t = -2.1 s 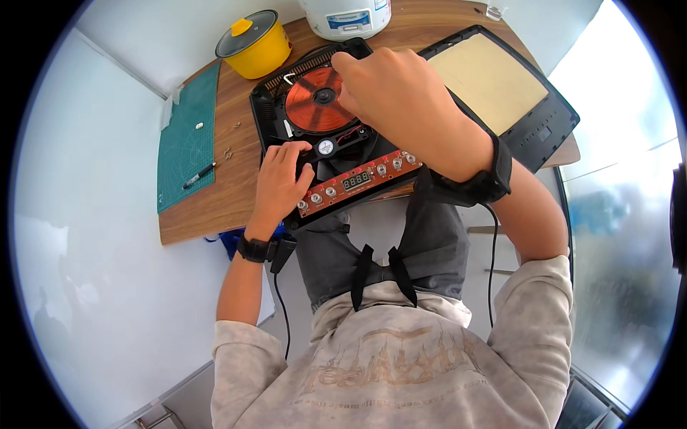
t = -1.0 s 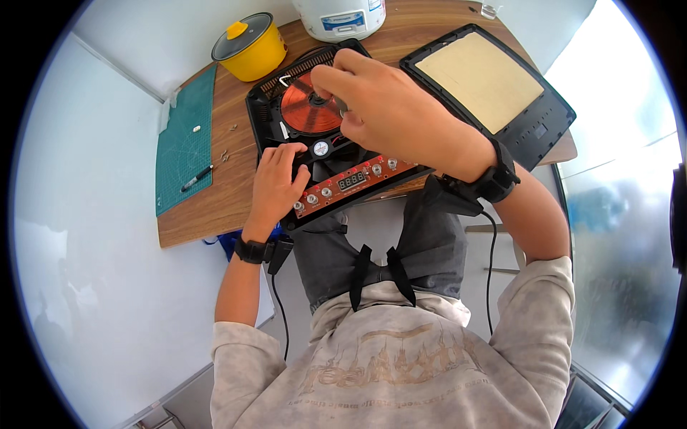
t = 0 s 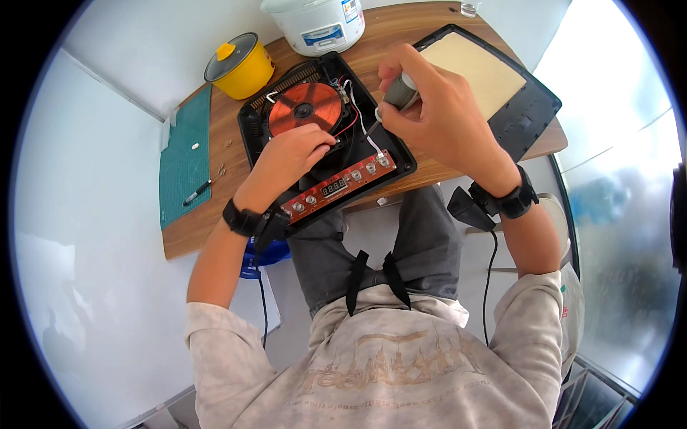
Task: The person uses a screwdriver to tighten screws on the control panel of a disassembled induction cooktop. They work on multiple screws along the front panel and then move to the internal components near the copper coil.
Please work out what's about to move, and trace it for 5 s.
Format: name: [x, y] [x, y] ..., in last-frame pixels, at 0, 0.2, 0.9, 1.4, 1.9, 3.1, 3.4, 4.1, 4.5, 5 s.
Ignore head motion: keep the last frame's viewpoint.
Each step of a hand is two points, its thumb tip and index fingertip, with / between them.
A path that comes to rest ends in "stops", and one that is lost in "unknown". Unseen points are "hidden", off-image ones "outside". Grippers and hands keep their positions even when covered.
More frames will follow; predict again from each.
gray and white screwdriver: [391, 105] [404, 105] [416, 111] [411, 111] [412, 117] [411, 119] [381, 115] [290, 126] stops
left hand: [324, 150]/[326, 144] [332, 142]/[334, 137] [338, 144]/[330, 139] [335, 147]/[337, 139] [340, 141]/[333, 133] [332, 146]/[330, 138] [327, 137]/[328, 125] [278, 145]/[272, 150] [279, 146]/[275, 152] [283, 145]/[277, 150]
right hand: [386, 106]/[390, 76] [400, 106]/[403, 76] [410, 114]/[417, 84] [404, 116]/[412, 83] [406, 118]/[411, 89] [406, 117]/[415, 89] [374, 109]/[392, 79] [341, 139]/[355, 133] [347, 140]/[357, 134] [353, 139]/[359, 136]

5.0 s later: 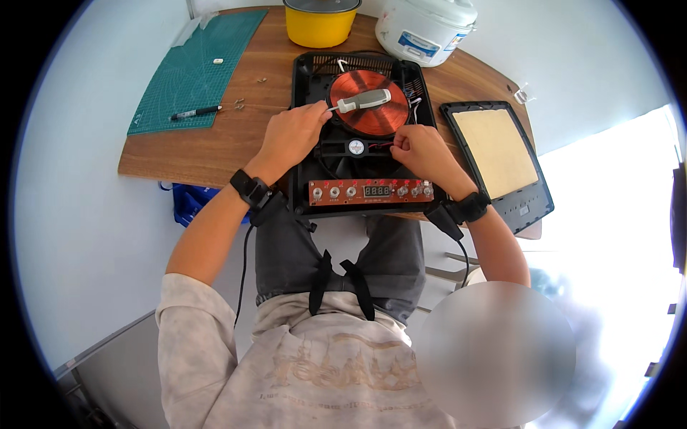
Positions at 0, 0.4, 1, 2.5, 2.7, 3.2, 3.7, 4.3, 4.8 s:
gray and white screwdriver: [348, 104] [348, 105] [347, 106] [377, 201] [374, 214] [443, 224] [461, 233] [454, 241] [456, 244]
small metal screw: hidden hidden hidden hidden hidden [321, 207] [242, 111] [249, 97] [255, 85]
left hand: [328, 115]/[317, 116] [328, 116]/[318, 116] [327, 117]/[320, 114] [350, 212]/[351, 210] [347, 226]/[349, 220] [309, 212]/[305, 205] [237, 113]/[235, 113] [239, 94]/[237, 94] [233, 95]/[231, 95]
right hand: [395, 150]/[401, 149] [397, 150]/[401, 146] [401, 150]/[402, 147] [360, 219]/[360, 209] [356, 228]/[361, 213] [430, 225]/[433, 214] [454, 233]/[455, 226] [445, 239]/[449, 233] [447, 242]/[449, 236]

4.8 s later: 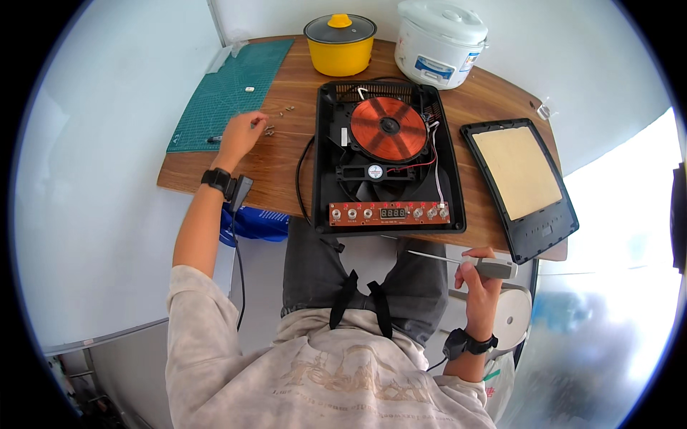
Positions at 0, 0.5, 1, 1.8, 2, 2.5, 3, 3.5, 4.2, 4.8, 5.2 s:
gray and white screwdriver: [472, 264] [479, 267] [498, 249] [502, 246] [501, 245] [500, 247] [492, 235] [500, 220] [491, 207] [504, 222] [504, 218]
left hand: [265, 120]/[264, 120] [350, 203]/[344, 198] [373, 223]/[378, 206] [371, 217]/[378, 206] unknown
right hand: [463, 262]/[466, 256] [470, 264]/[474, 259] [493, 243]/[495, 243] [500, 234]/[500, 248] [501, 233]/[500, 247] [495, 236]/[496, 248] [479, 227]/[508, 219] [486, 219]/[546, 197] [495, 206]/[524, 178] [510, 218]/[555, 205] [511, 216]/[553, 209]

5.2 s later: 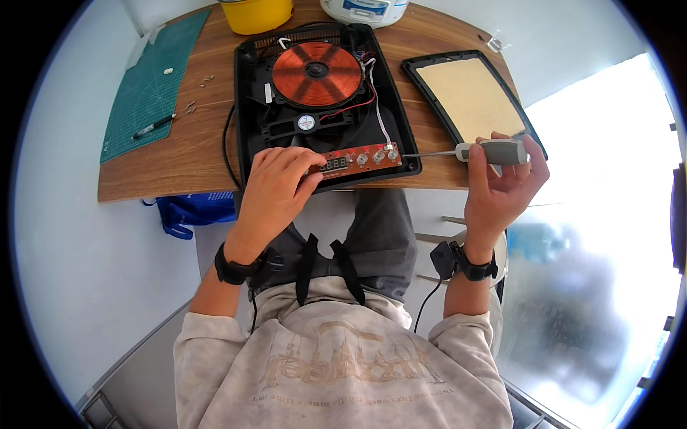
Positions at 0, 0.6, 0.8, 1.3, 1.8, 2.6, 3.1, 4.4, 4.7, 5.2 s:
gray and white screwdriver: [465, 152] [468, 161] [468, 161] [466, 159] [464, 161] [451, 146] [441, 129] [442, 141] [438, 137] [465, 149]
right hand: [473, 149]/[523, 138] [477, 156]/[525, 149] [476, 156]/[524, 149] [474, 155]/[520, 148] [469, 159]/[516, 148] [460, 139]/[497, 111] [454, 118]/[471, 83] [460, 133]/[484, 105] [446, 130]/[481, 102] [476, 147]/[511, 121]

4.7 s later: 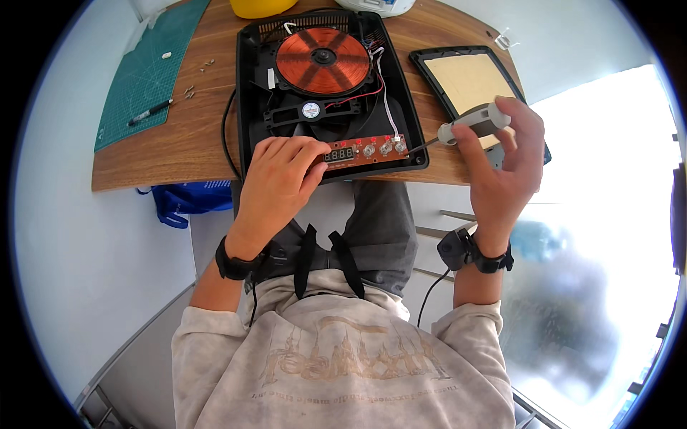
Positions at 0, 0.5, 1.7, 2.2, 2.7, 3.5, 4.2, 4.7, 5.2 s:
gray and white screwdriver: [451, 132] [476, 146] [469, 149] [461, 136] [455, 141] [471, 138] [469, 138] [465, 135] [461, 132]
right hand: [459, 125]/[497, 100] [488, 145]/[525, 121] [484, 140]/[518, 114] [485, 131]/[503, 97] [466, 125]/[484, 95] [484, 130]/[525, 106] [481, 130]/[519, 104] [476, 132]/[513, 96] [469, 121]/[500, 93]

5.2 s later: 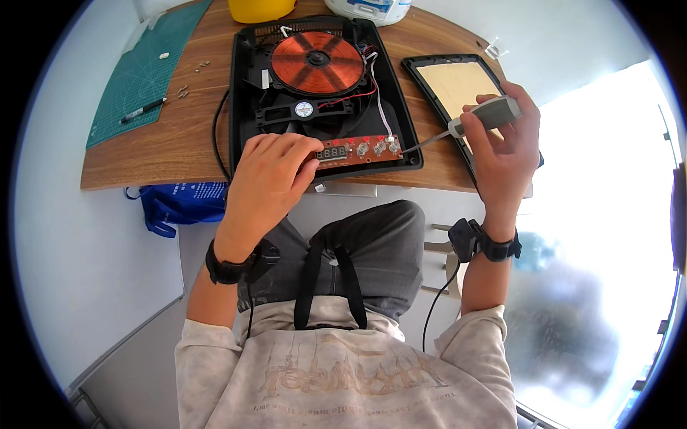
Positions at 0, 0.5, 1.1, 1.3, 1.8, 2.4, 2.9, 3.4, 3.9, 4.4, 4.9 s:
gray and white screwdriver: [458, 127] [459, 136] [458, 133] [455, 134] [478, 149] [477, 148] [478, 178] [477, 186] [479, 189] [475, 189] [467, 174]
left hand: [313, 161]/[316, 147] [312, 162]/[315, 147] [289, 164]/[290, 150] [286, 165]/[284, 156] [291, 172]/[288, 152] [286, 160]/[288, 150] [393, 156]/[391, 151] [389, 150]/[384, 144] stops
right hand: [466, 115]/[496, 84] [467, 126]/[492, 94] [468, 129]/[499, 84] [469, 129]/[493, 91] [499, 145]/[520, 113] [502, 149]/[521, 123] [491, 175]/[504, 149] [486, 183]/[502, 158] [488, 185]/[506, 160] [485, 186]/[502, 161] [471, 162]/[478, 141]

